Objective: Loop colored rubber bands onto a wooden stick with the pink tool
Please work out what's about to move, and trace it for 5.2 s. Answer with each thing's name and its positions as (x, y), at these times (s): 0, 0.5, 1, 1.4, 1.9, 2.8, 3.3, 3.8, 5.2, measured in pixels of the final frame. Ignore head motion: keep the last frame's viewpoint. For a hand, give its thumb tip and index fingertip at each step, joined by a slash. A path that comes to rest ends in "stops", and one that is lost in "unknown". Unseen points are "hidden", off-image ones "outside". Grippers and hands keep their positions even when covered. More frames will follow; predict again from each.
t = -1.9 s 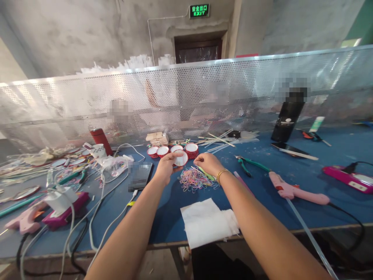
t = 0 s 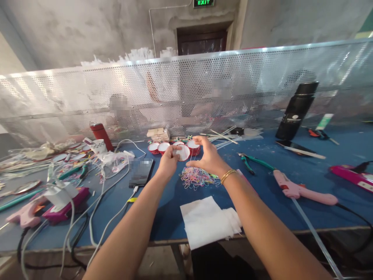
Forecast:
red-rimmed white disc: (183, 152) (190, 159) (190, 159) (189, 153) (186, 151) (186, 152) (186, 151) (186, 151) (193, 157)
left hand: (182, 157)/(181, 150) (189, 158)/(185, 153) (190, 158)/(188, 150) (186, 154)/(184, 145) (184, 151)/(180, 144) (185, 151)/(181, 144) (184, 151)/(180, 144) (185, 151)/(181, 144) (192, 156)/(188, 150)
right hand: (187, 164)/(192, 139) (185, 170)/(187, 147) (185, 172)/(187, 150) (183, 170)/(188, 146) (182, 164)/(186, 146) (181, 170)/(184, 145) (181, 169)/(184, 144) (181, 164)/(183, 148) (193, 142)/(189, 148)

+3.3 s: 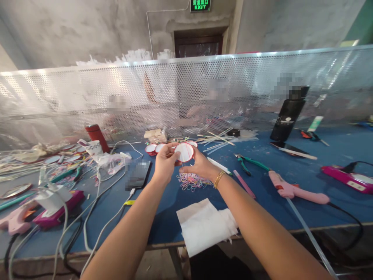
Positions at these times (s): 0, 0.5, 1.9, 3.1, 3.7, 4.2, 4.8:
red-rimmed white disc: (184, 152) (184, 153) (191, 159) (190, 151) (194, 152) stops
left hand: (182, 152)/(178, 145) (183, 153)/(179, 146) (190, 157)/(185, 151) (191, 159)/(185, 145) (195, 163)/(191, 145) stops
right hand: (178, 170)/(181, 146) (178, 165)/(181, 149) (191, 144)/(187, 149) (195, 146)/(196, 153) (199, 141)/(196, 147) stops

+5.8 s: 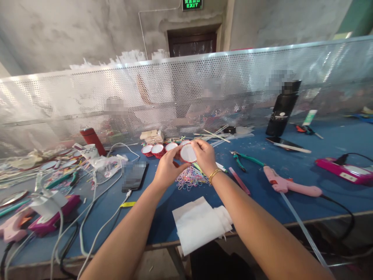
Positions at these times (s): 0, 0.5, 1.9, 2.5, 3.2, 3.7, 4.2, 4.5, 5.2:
red-rimmed white disc: (188, 153) (184, 151) (181, 156) (182, 157) (182, 157) (183, 160) (183, 157) (177, 157) (181, 162)
left hand: (189, 164)/(184, 146) (185, 161)/(179, 144) (185, 165)/(182, 142) (184, 166)/(183, 144) (189, 165)/(183, 143) (181, 155)/(180, 149) (175, 151)/(175, 160) (172, 154)/(173, 159) (173, 156)/(174, 160)
right hand: (193, 141)/(189, 146) (191, 142)/(184, 142) (185, 147)/(184, 151) (185, 147)/(187, 153) (185, 147)/(186, 152) (183, 148)/(186, 155) (185, 147)/(187, 153) (188, 143)/(190, 153) (185, 152)/(187, 157)

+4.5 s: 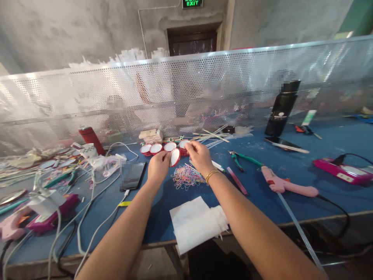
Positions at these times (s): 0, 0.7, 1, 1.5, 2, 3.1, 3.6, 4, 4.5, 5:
red-rimmed white disc: (175, 157) (179, 162) (174, 161) (169, 168) hidden hidden (159, 168) stops
pile of colored rubber bands: (187, 177) (187, 177) (187, 177) (187, 177) (187, 177) (187, 177) (196, 179) (193, 182) (190, 186) (189, 183)
left hand: (170, 154)/(172, 159) (171, 156)/(173, 160) (166, 158)/(168, 161) (160, 160)/(162, 165) (174, 165)/(173, 160) (181, 163)/(179, 155) (200, 181)/(202, 168) (199, 183)/(197, 183) (196, 177)/(195, 178) (179, 173)/(185, 172)
right hand: (186, 143)/(188, 153) (183, 152)/(185, 157) (185, 148)/(188, 156) (185, 147)/(189, 156) (186, 147)/(189, 155) (195, 142)/(195, 149) (200, 140)/(200, 147) (204, 140)/(203, 147) (197, 145)/(197, 151) (194, 149)/(195, 154)

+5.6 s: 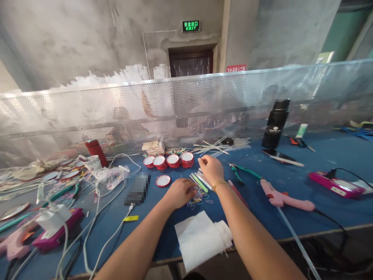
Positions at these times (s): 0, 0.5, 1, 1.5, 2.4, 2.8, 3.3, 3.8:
pile of colored rubber bands: (196, 198) (199, 196) (195, 198) (191, 201) (178, 191) (190, 197) (190, 197) (193, 202)
light green stick: (200, 184) (200, 184) (200, 184) (199, 171) (203, 170) (202, 173) (205, 183) (200, 180)
left hand: (197, 191)/(199, 186) (203, 194)/(201, 183) (203, 199)/(205, 196) (193, 181)/(194, 182) (212, 199)/(216, 195) (186, 169)/(187, 175) (190, 174)/(189, 180) (201, 200)/(202, 193)
right hand: (200, 159)/(201, 165) (205, 155)/(205, 160) (198, 172)/(201, 176) (196, 168)/(198, 171) (203, 168)/(203, 170) (202, 171)/(202, 173) (197, 177)/(201, 176) (196, 170)/(199, 171)

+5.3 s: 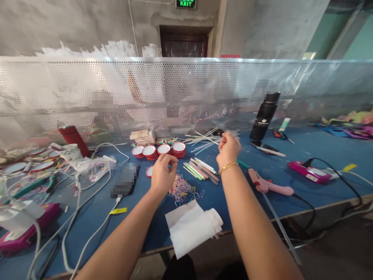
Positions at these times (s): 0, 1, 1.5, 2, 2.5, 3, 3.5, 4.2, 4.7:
flat wooden stick: hidden hidden (179, 123) (161, 150) (163, 165) (176, 160) (180, 156) (175, 156) (176, 155)
left hand: (174, 164)/(178, 162) (192, 181)/(193, 183) (187, 174)/(190, 175) (159, 153)/(164, 152) (158, 149)/(161, 155) (180, 157)/(180, 165) (184, 160)/(182, 166) (176, 154)/(176, 167) (177, 159)/(177, 163)
right hand: (227, 131)/(223, 135) (178, 142)/(179, 142) (180, 127)/(180, 128) (163, 152)/(166, 158) (174, 166)/(179, 168) (176, 156)/(177, 162) (179, 151)/(183, 160) (187, 145)/(185, 155) (204, 146)/(209, 151)

